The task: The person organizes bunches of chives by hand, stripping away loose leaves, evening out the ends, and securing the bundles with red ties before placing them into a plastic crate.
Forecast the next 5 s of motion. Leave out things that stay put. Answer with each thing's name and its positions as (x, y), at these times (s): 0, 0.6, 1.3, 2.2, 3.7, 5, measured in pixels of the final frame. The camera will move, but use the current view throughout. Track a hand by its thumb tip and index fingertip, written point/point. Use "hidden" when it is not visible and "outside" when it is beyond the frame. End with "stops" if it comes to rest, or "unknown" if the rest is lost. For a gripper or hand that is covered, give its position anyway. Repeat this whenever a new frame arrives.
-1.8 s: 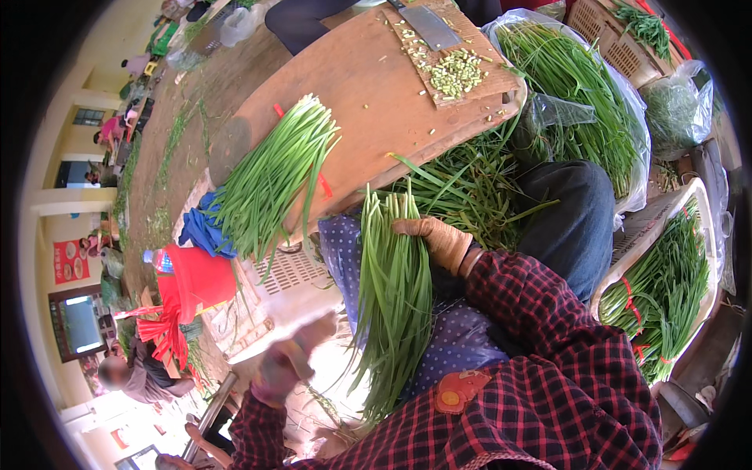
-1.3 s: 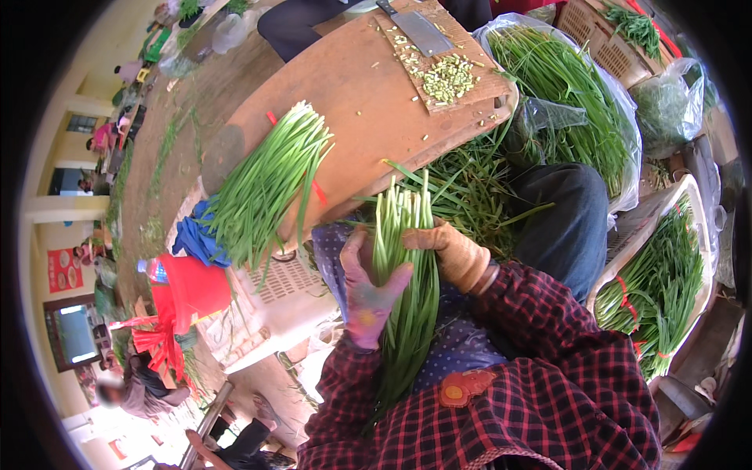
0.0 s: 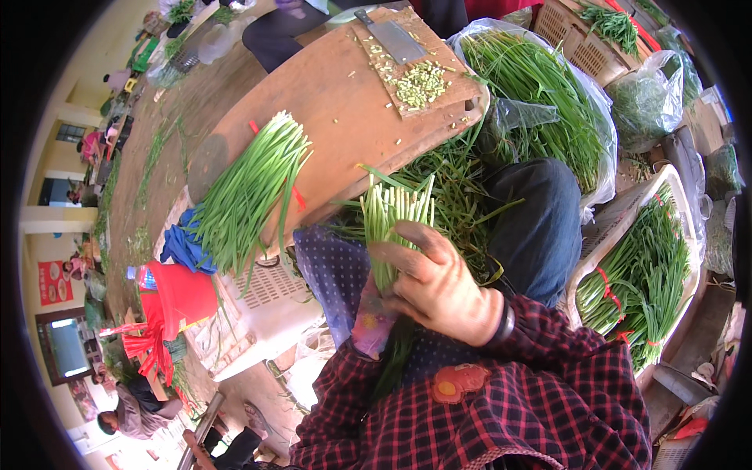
handful of green chives: (395, 264) (395, 278) (388, 272) (371, 291) (430, 283) (329, 178)
left hand: (407, 287)/(392, 255) (418, 315)/(417, 272) (412, 306)/(407, 271) (389, 322)/(383, 286) (451, 296)/(459, 268) (338, 155)/(316, 124)
right hand: (398, 297)/(407, 285) (369, 196)/(367, 176) (404, 192)/(409, 176) (401, 175)/(405, 158) (450, 229)/(420, 185) (276, 170)/(274, 112)

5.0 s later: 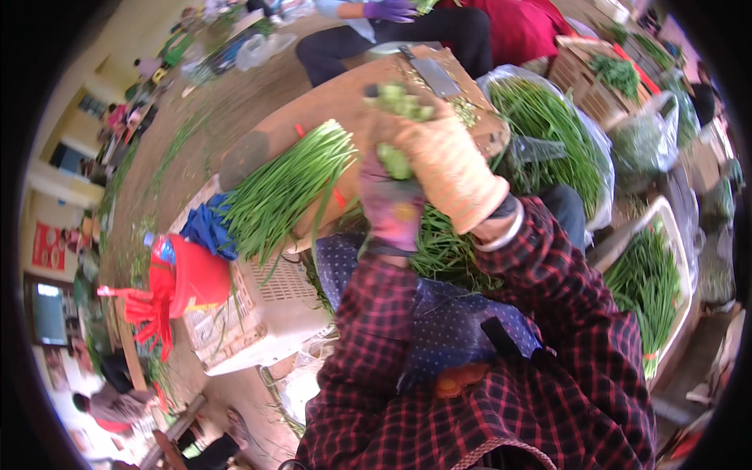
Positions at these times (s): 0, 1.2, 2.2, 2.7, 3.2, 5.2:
handful of green chives: (402, 164) (307, 230) (370, 256) (394, 246) (395, 240) (443, 230)
left hand: (407, 152)/(389, 125) (235, 214)/(234, 178) (366, 228)/(371, 196) (399, 221)/(406, 196) (403, 208)/(409, 185) (459, 206)/(457, 195)
right hand: (375, 142)/(377, 101) (369, 232)/(381, 218) (524, 174)/(505, 169) (373, 128)/(379, 122) (487, 130)/(490, 129) (445, 178)/(449, 162)

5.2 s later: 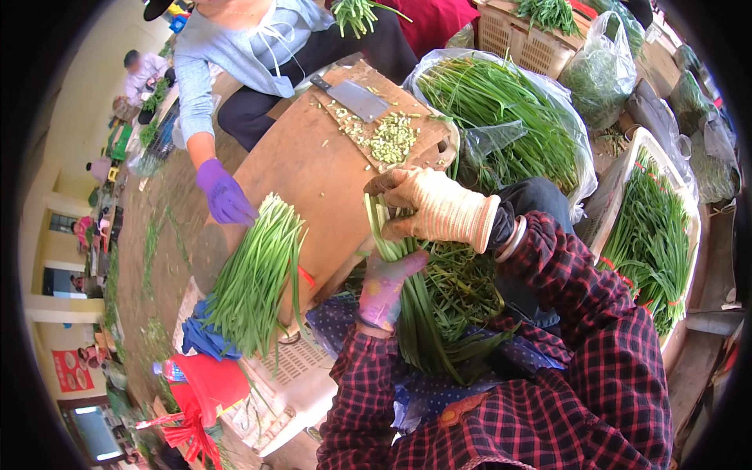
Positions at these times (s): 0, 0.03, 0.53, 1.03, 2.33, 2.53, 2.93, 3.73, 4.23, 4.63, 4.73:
handful of green chives: (414, 288) (414, 288) (405, 291) (424, 281) (406, 271) (406, 262) (412, 268) (406, 276) (409, 272) stops
left hand: (422, 253)/(416, 239) (422, 253)/(416, 240) (411, 259)/(408, 246) (454, 273)/(456, 241) (424, 267)/(374, 236) (424, 267)/(382, 231) (426, 271)/(391, 235) (425, 272)/(378, 231) (429, 267)/(389, 229) (433, 260)/(389, 226) (434, 261)/(389, 227)
right hand: (395, 234)/(394, 211) (395, 236)/(395, 213) (459, 180)/(433, 165) (419, 256)/(386, 226) (351, 213)/(360, 196) (359, 164)/(375, 158) (376, 198)/(349, 145) (395, 265)/(387, 219) (410, 232)/(407, 199) (414, 201)/(411, 193) (422, 200)/(410, 190)

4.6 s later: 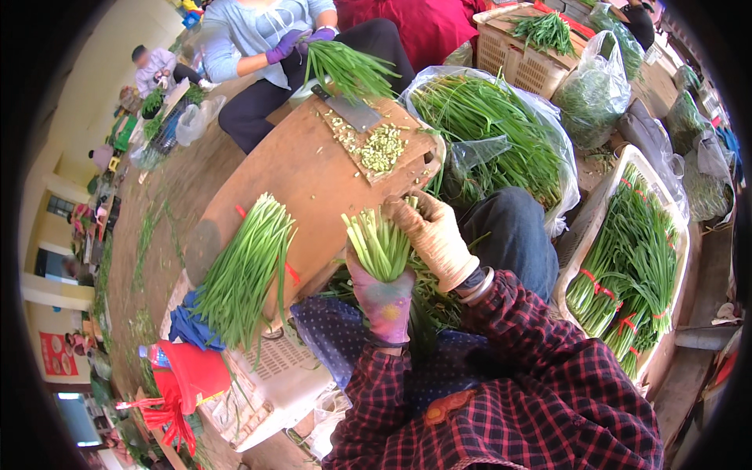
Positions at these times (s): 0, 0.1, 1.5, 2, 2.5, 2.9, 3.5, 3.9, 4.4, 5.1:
handful of green chives: (389, 267) (388, 269) (405, 264) (404, 259) (407, 261) (415, 258) (410, 261) (419, 254) (223, 240) (249, 248)
left hand: (409, 263)/(368, 229) (410, 264)/(369, 230) (421, 266)/(386, 226) (420, 260)/(384, 220) (423, 264)/(387, 223) (430, 266)/(399, 221) (427, 267)/(392, 222) (431, 263)/(405, 220) (223, 252)/(199, 206) (267, 254)/(243, 217)
right hand: (391, 205)/(391, 199) (397, 203)/(390, 197) (451, 173)/(438, 174) (414, 224)/(400, 188) (418, 221)/(425, 210) (423, 192)/(418, 182) (416, 228)/(422, 203) (507, 107)/(468, 115) (397, 200)/(391, 192) (265, 204)/(268, 194)

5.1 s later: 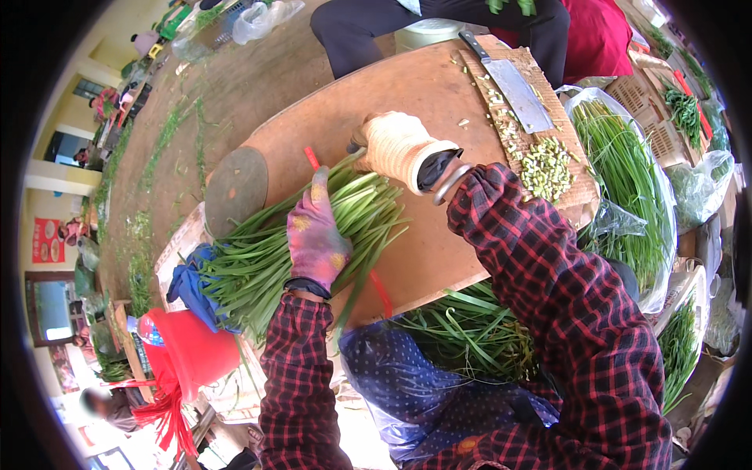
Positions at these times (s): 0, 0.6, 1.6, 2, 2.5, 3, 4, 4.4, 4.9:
large bunch of green chives: (300, 241) (296, 244) (286, 244) (282, 232) (298, 254) (341, 288) (357, 307) (364, 292) (351, 301)
red tie strip: (380, 291) (380, 291) (337, 217) (321, 193) (341, 225) (387, 219) (409, 287) (393, 259) (376, 279)
left hand: (340, 232)/(321, 170) (331, 231)/(325, 177) (355, 239)/(325, 212) (359, 229)/(326, 157) (362, 239)/(328, 210) (415, 296)/(373, 231) (425, 291)/(394, 244) (406, 283)/(403, 252) (412, 296)/(397, 260)
right hand: (360, 162)/(366, 147) (435, 157)/(424, 159) (327, 196)/(326, 186) (322, 160)/(324, 154) (321, 183)/(333, 153) (383, 193)/(393, 183) (438, 254)/(433, 244) (407, 307)/(410, 296) (386, 297)/(388, 277)

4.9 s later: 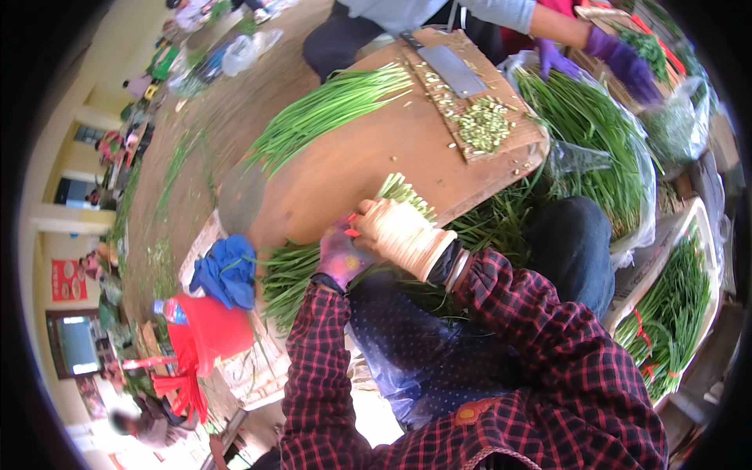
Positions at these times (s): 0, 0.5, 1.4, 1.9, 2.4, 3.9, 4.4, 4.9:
large bunch of green chives: (335, 253) (339, 271) (273, 232) (340, 236) (337, 243) (342, 240) (351, 226) (302, 205)
red tie strip: (351, 230) (389, 260) (358, 221) (372, 205) (375, 189) (384, 221) (389, 225) (319, 192)
left hand: (387, 246)/(374, 220) (368, 305)/(374, 264) (240, 288)/(248, 253) (396, 241)/(374, 195) (394, 229)/(386, 196) (375, 197)/(370, 196) (380, 207)/(384, 202) (297, 204)/(296, 195)
right hand: (362, 246)/(362, 230) (380, 269)/(392, 256) (344, 203)/(357, 193) (373, 221)/(384, 218) (376, 214)/(383, 203) (371, 188)/(377, 188) (361, 195)/(360, 190) (329, 207)/(365, 209)

